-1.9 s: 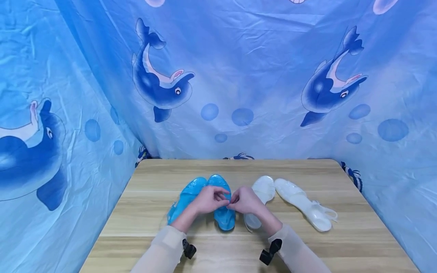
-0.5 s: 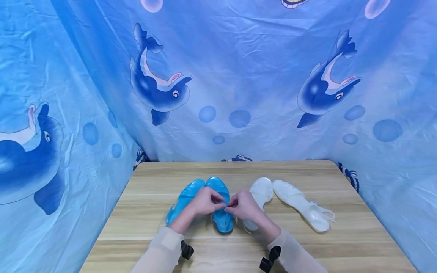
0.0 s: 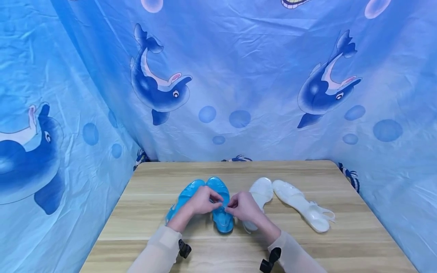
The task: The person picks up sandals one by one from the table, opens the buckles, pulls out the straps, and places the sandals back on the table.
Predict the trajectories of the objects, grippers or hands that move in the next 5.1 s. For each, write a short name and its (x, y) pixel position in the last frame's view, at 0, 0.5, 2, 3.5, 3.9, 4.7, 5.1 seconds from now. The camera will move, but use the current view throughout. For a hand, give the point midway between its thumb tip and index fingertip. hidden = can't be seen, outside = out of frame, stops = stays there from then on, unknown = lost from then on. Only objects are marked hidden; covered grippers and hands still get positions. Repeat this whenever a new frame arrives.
left hand: (220, 204) (222, 205) (222, 205) (222, 201) (222, 197) (233, 200) (220, 209)
right hand: (222, 211) (223, 211) (223, 211) (224, 210) (223, 210) (239, 195) (225, 204)

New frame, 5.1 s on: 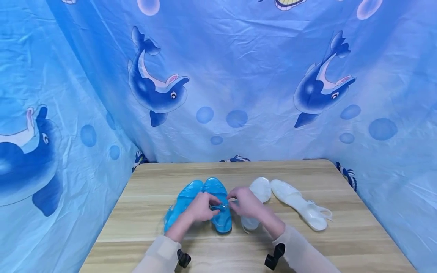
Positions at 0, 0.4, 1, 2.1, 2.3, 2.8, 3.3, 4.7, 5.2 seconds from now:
right hand: (223, 203) (216, 209) (218, 208) (219, 207) stops

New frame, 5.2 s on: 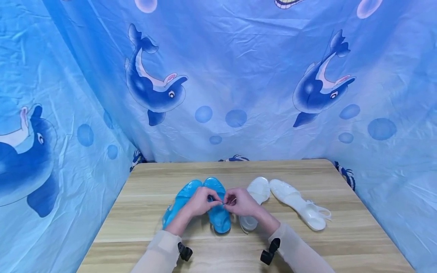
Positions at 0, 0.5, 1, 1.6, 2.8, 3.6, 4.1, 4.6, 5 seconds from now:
left hand: (218, 205) (216, 206) (216, 205) (218, 204) (214, 195) (243, 208) (245, 210) (247, 215) (246, 216)
right hand: (220, 208) (221, 207) (220, 208) (220, 207) (230, 194) (244, 206) (247, 208) (249, 212) (247, 212)

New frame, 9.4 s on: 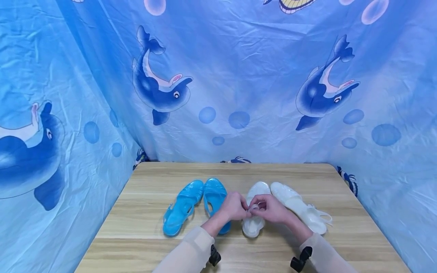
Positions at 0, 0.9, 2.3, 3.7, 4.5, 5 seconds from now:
left hand: (248, 216) (247, 215) (247, 216) (251, 207) (251, 214) (251, 213)

